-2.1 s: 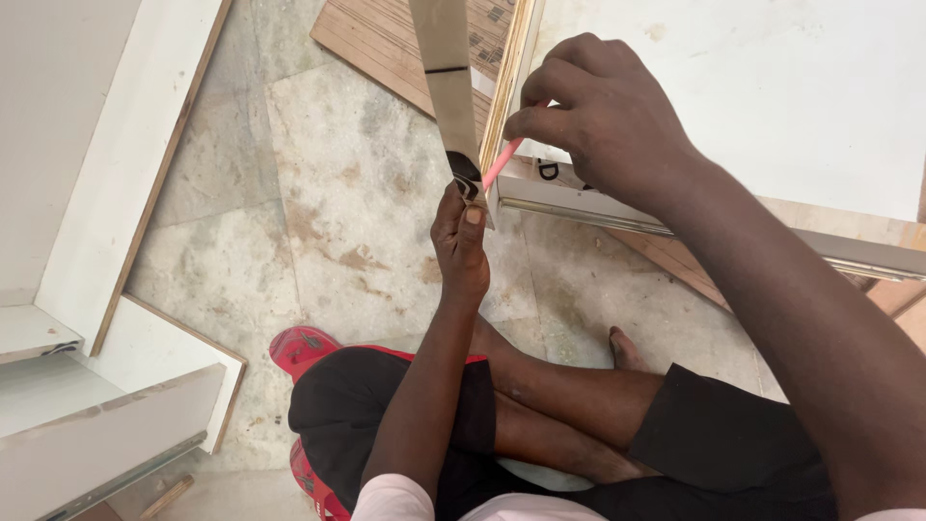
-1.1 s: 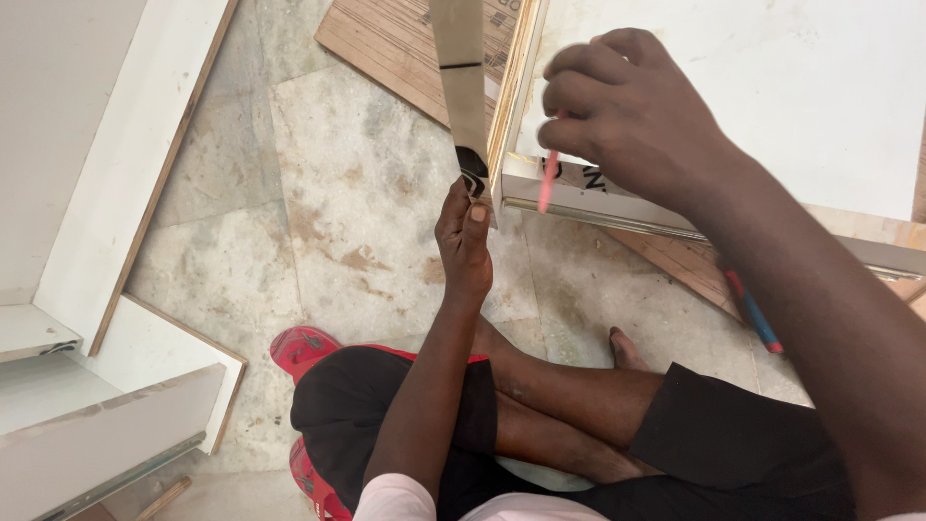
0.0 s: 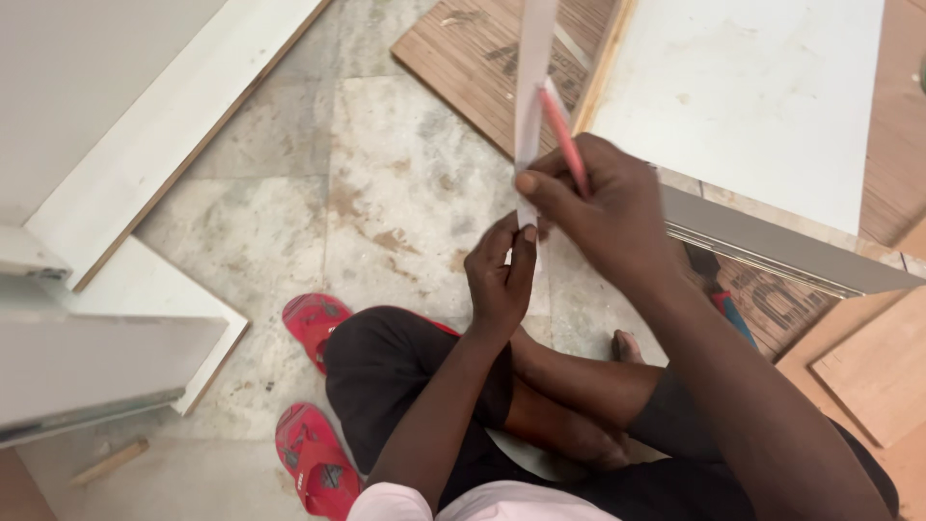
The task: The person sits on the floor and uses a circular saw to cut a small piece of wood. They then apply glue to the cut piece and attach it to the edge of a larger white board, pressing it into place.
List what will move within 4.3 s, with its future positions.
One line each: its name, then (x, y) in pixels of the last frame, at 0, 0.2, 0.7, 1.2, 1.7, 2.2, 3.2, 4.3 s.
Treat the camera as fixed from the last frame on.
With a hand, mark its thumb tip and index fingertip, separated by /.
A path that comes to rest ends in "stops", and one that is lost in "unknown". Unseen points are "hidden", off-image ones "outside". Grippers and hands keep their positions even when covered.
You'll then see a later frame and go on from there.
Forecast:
white edge banding strip: (535, 58) (513, 110) (574, 144) (904, 266) (806, 247) outside (540, 46) outside
pink pencil: (564, 139) (684, 147) (759, 263) (730, 370) (721, 378) outside (827, 184) outside
white wooden drawer: (745, 94) (745, 94) (745, 94) (745, 94) (745, 94) (745, 94) (803, 60) outside
left hand: (529, 228)/(535, 213) (536, 256)/(552, 229) (576, 291)/(594, 264) (683, 394)/(697, 402) (669, 377)/(682, 369) (786, 394)/(769, 369) (560, 103)/(550, 101) outside
right hand: (529, 184)/(538, 188) (647, 173)/(625, 168) (744, 297)/(726, 256) (712, 431)/(701, 347) (698, 391)/(698, 354) outside (770, 246)/(815, 190) (716, 27)/outside

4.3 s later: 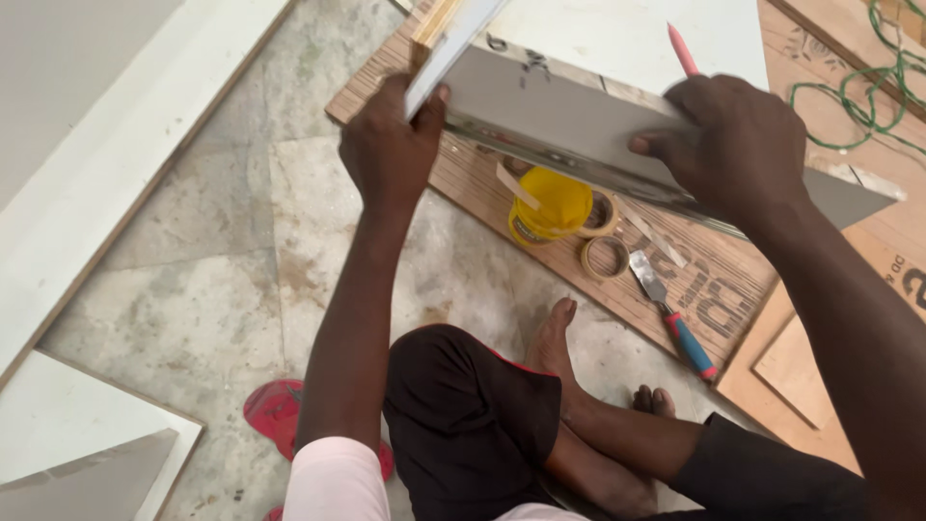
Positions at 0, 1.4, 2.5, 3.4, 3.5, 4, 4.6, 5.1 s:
white edge banding strip: (463, 32) (122, 260) (785, 220) (916, 324) (872, 309) (765, 270) (740, 282) (732, 233)
pink pencil: (686, 61) (472, 182) (794, 311) (817, 345) (796, 314) (712, 194) stops
white wooden drawer: (622, 51) (536, 88) (624, 211) stops
yellow glue tub: (550, 205) (271, 271) (421, 346) (421, 346) (421, 346) hidden hidden hidden
left hand: (442, 79)/(418, 76) (256, 300)/(246, 311) (728, 278)/(773, 307) (794, 384)/(800, 380) (762, 383)/(764, 380) (692, 373)/(680, 362) (679, 340)/(666, 327) (677, 290)/(667, 278)
right hand: (635, 147)/(673, 109) (456, 224)/(471, 209) (818, 344)/(801, 322) (863, 373)/(838, 364) (828, 370)/(808, 359) (758, 414)/(787, 368) outside outside

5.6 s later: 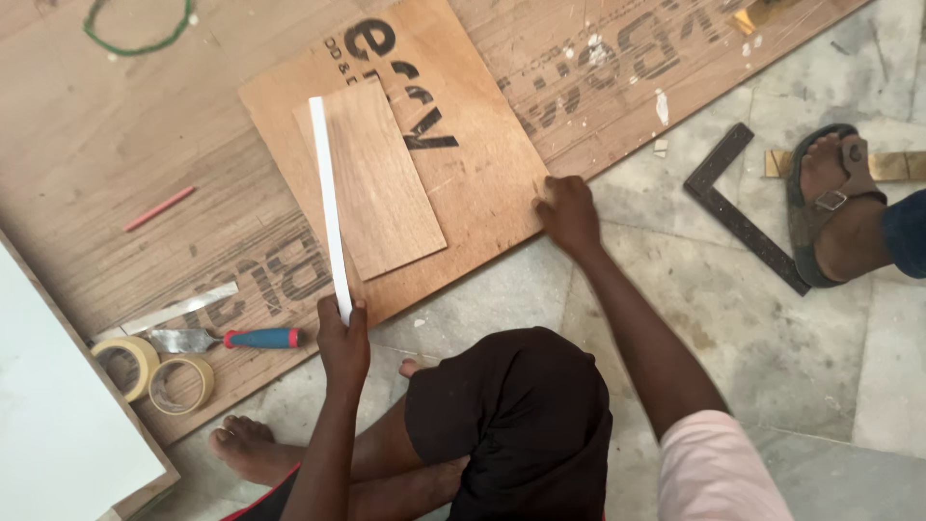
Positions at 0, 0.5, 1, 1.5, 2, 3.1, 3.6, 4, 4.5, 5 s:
white edge banding strip: (330, 210) (350, 170) (558, 75) (742, 37) (678, 73) (668, 100) (575, 271) (192, 107) (282, 128) (254, 108)
large plywood piece with black lettering: (402, 156) (342, 122) stops
green circular saw with white base plate: hidden hidden hidden hidden hidden outside (681, 39) (625, 76) (609, 104) (609, 104)
chisel with blue and red handle: (226, 340) (226, 340) (226, 340) (226, 340) (226, 340) (226, 340) (226, 340) (226, 340) (226, 340) (201, 314)
left hand: (358, 302)/(352, 304) (378, 284)/(364, 287) (518, 161)/(496, 157) (643, 105)/(638, 81) (590, 89)/(590, 66) (608, 111)/(612, 97) (505, 242)/(515, 233) (230, 175)/(198, 179) (310, 240)/(296, 242) (290, 269)/(280, 268)
right hand: (541, 201)/(549, 183) (506, 255)/(499, 237) (695, 360)/(714, 323) (677, 409)/(697, 379) (674, 382)/(695, 350) outside (691, 63)/(690, 65) (630, 106)/(635, 100) (571, 180)/(582, 187) (317, 285)/(320, 273)

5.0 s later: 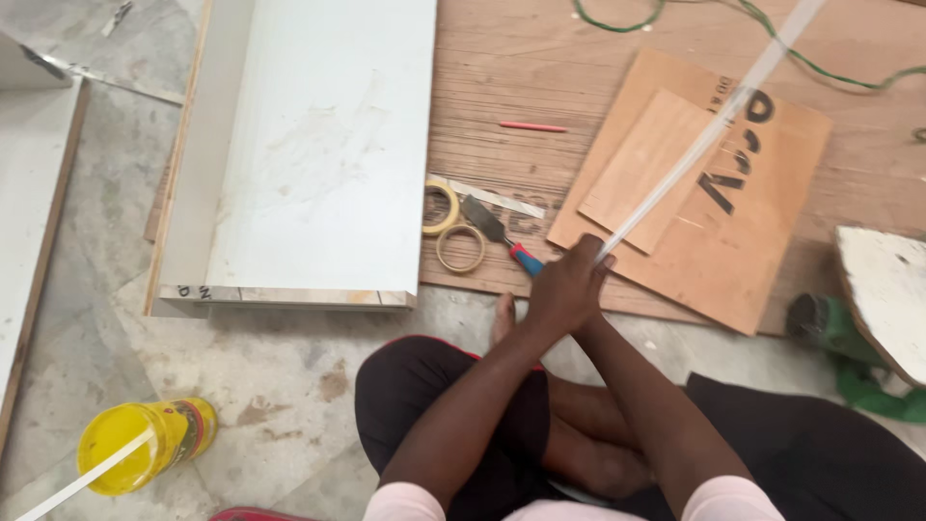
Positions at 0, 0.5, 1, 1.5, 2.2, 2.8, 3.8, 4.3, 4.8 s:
white edge banding strip: (709, 133) (678, 135) (570, 122) (563, 154) (526, 150) (536, 167) (555, 147) (653, 148) (683, 224)
large plywood piece with black lettering: (697, 188) (697, 188) (700, 170) (684, 170) (664, 189) stops
small plain plywood rectangle: (654, 171) (654, 171) (654, 171) (654, 171) (654, 171) (654, 171) (637, 193) (785, 176) (864, 172)
chisel with blue and red handle: (511, 246) (492, 183) (481, 178) stops
left hand: (610, 259)/(595, 252) (603, 244)/(589, 242) (562, 209)/(552, 215) (548, 238)/(540, 233) (518, 219)/(508, 231) (521, 239)/(512, 253) (559, 233)/(562, 236) (591, 234)/(581, 221) (624, 241)/(629, 206)
right hand: (538, 279)/(540, 271) (497, 237)/(511, 229) (699, 253)/(730, 239) (716, 265)/(759, 263) (680, 284)/(718, 283) (701, 270)/(732, 260) (639, 257)/(634, 251) (818, 231)/(815, 235) (924, 247)/(906, 242)

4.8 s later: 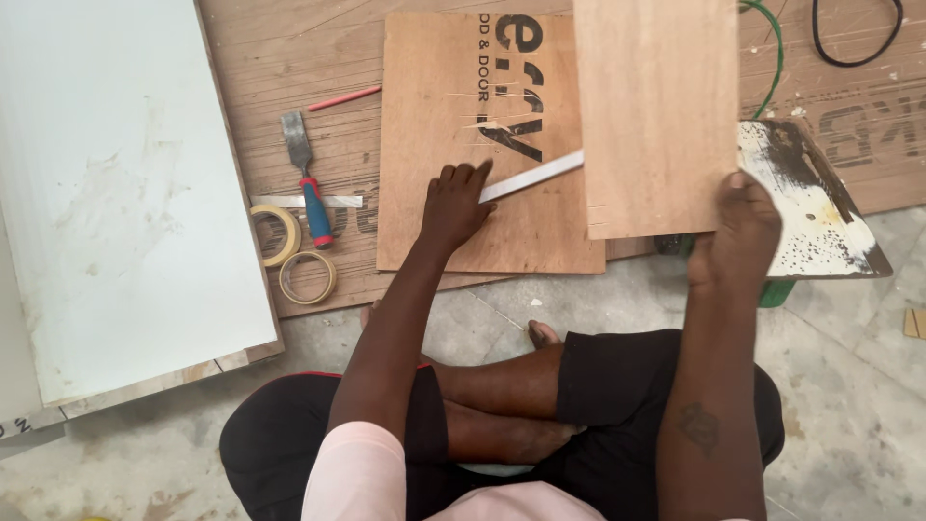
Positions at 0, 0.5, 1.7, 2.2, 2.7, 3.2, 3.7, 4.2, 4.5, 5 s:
white edge banding strip: (543, 172) (597, 160) (597, 160) (597, 169) (599, 158) (602, 157) (597, 156) (594, 157) (595, 145) (597, 135)
large plywood piece with black lettering: (489, 143) (489, 143) (489, 143) (489, 143) (489, 143) (489, 143) (489, 143) (522, 134) stops
small plain plywood rectangle: (658, 109) (482, 186) (455, 184) (509, 168) (532, 172) (552, 177) (551, 178) (531, 133) stops
left hand: (486, 202)/(483, 164) (416, 225)/(398, 201) (455, 208)/(422, 185) (450, 237)/(422, 201) (451, 242)/(432, 208) (449, 243)/(429, 209) (445, 242)/(428, 209) (405, 235)/(386, 207) (408, 236)/(389, 209) (406, 227)/(386, 201)
right hand: (738, 171)/(725, 167) (526, 221)/(524, 216) (502, 276)/(519, 215) (509, 251)/(525, 202) (514, 238)/(513, 206) (511, 244)/(510, 207) (516, 239)/(510, 206) (510, 197)/(523, 167) (508, 171)/(530, 152) (580, 197)/(617, 183)

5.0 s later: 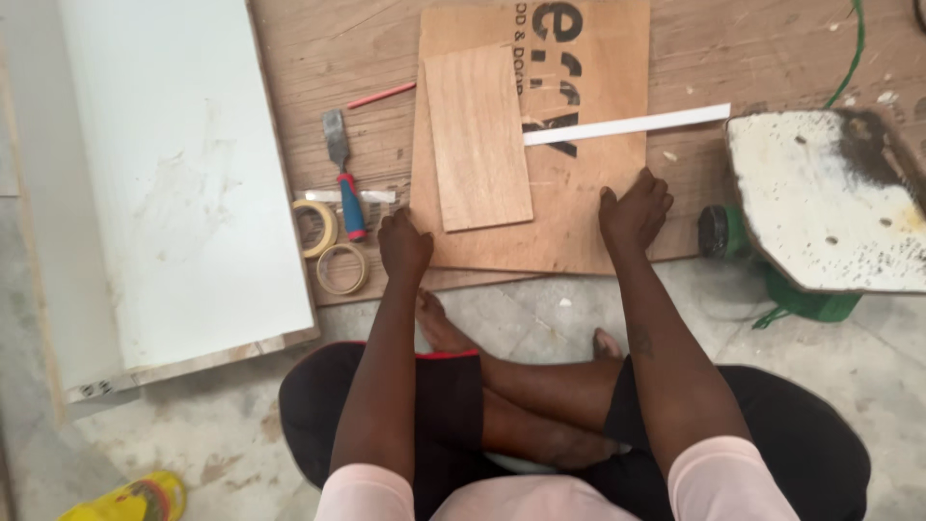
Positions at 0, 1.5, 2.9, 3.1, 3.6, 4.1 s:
small plain plywood rectangle: (477, 137) (481, 97) (511, 100) (518, 98) (534, 99) (543, 103)
left hand: (428, 237)/(407, 212) (485, 229)/(457, 187) (480, 229)/(459, 187) (480, 229)/(460, 188) (478, 228)/(462, 191) (478, 230)/(465, 197)
right hand: (605, 193)/(645, 174) (535, 168)/(543, 150) (523, 200)/(538, 170) (523, 201)/(540, 170) (523, 204)/(539, 179) (528, 203)/(541, 183)

